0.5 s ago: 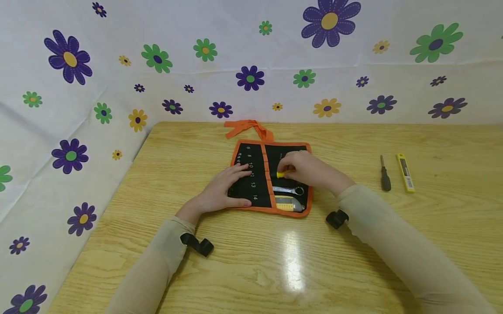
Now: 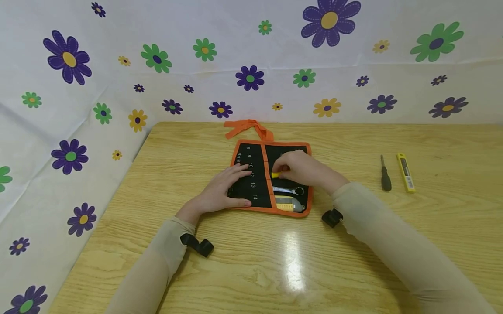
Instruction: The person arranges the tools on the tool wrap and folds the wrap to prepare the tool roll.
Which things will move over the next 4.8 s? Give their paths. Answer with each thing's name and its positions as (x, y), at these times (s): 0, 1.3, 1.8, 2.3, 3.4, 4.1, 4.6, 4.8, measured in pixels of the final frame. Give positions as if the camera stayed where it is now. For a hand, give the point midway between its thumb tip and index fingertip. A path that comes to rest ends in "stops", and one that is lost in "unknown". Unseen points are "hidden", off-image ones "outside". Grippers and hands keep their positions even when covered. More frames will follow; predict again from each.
right hand: (276, 175) (271, 176) (289, 176) (281, 175) (287, 178) (311, 170) (344, 168) (358, 167)

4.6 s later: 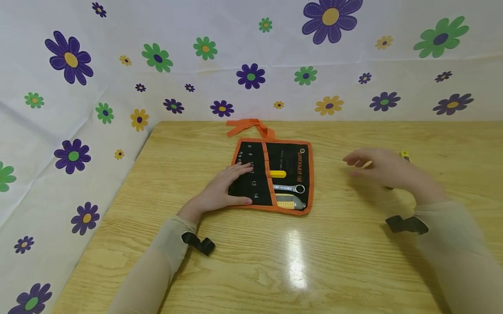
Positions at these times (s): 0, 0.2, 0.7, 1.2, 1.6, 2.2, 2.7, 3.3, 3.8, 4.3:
black-handled screwdriver: (387, 174) (387, 174) (389, 174) (383, 172) (378, 169) (360, 168) (324, 161) (291, 162) (285, 162) (276, 165)
right hand: (346, 167) (360, 165) (378, 170) (376, 176) (378, 172) (362, 169) (330, 162) (299, 158) (293, 159) (280, 163)

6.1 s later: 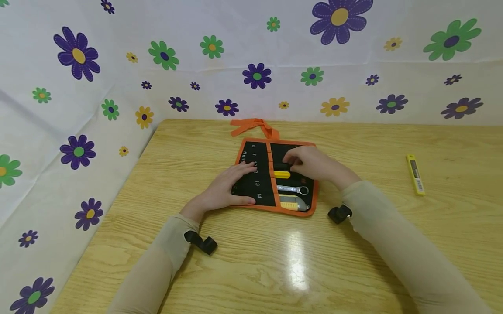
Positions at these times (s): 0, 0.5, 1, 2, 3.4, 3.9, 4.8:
flat yellow blade case: (416, 174) (416, 174) (416, 174) (416, 176) (396, 165) (385, 161) (360, 168)
right hand: (289, 165) (311, 166) (340, 167) (402, 156) (390, 151) (386, 154) (365, 161)

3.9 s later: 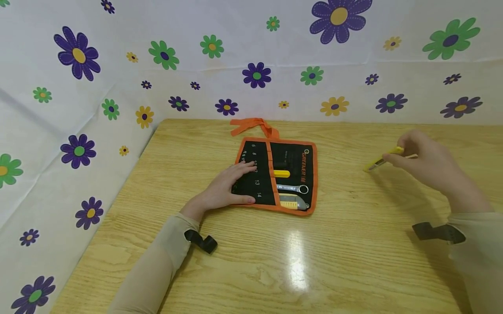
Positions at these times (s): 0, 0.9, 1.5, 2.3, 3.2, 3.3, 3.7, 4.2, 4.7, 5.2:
flat yellow blade case: (384, 160) (359, 167) (331, 155) (293, 151) (289, 153) stops
right hand: (386, 153) (364, 160) (343, 148) (304, 147) (299, 151) (299, 150) (297, 147) (300, 150) stops

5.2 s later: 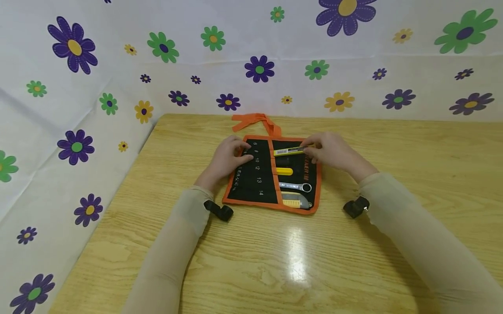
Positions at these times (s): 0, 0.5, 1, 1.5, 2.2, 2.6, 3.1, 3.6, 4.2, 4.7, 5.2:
flat yellow blade case: (292, 151) (293, 149) (295, 147) (292, 149) (292, 147) (291, 147) (290, 148) (287, 150) (286, 151) (280, 150) (275, 151)
right hand: (302, 150) (304, 146) (306, 142) (304, 146) (301, 145) (300, 146) (295, 147) (292, 150) (296, 151) (287, 151) (278, 152)

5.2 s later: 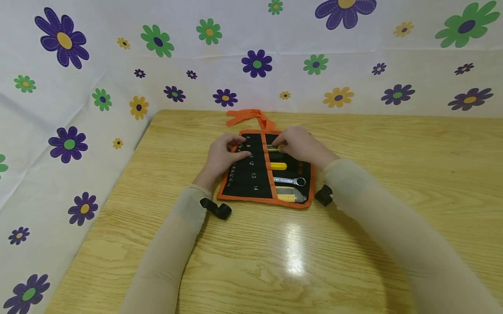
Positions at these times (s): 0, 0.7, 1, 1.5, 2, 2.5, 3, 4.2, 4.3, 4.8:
left hand: (249, 147) (246, 143) (246, 144) (246, 143) (246, 144) (243, 144) (239, 153) (241, 170) (241, 169) (244, 177)
right hand: (276, 149) (286, 148) (285, 148) (284, 148) (290, 177) (291, 199) (292, 187) (299, 182) (300, 181) (305, 177)

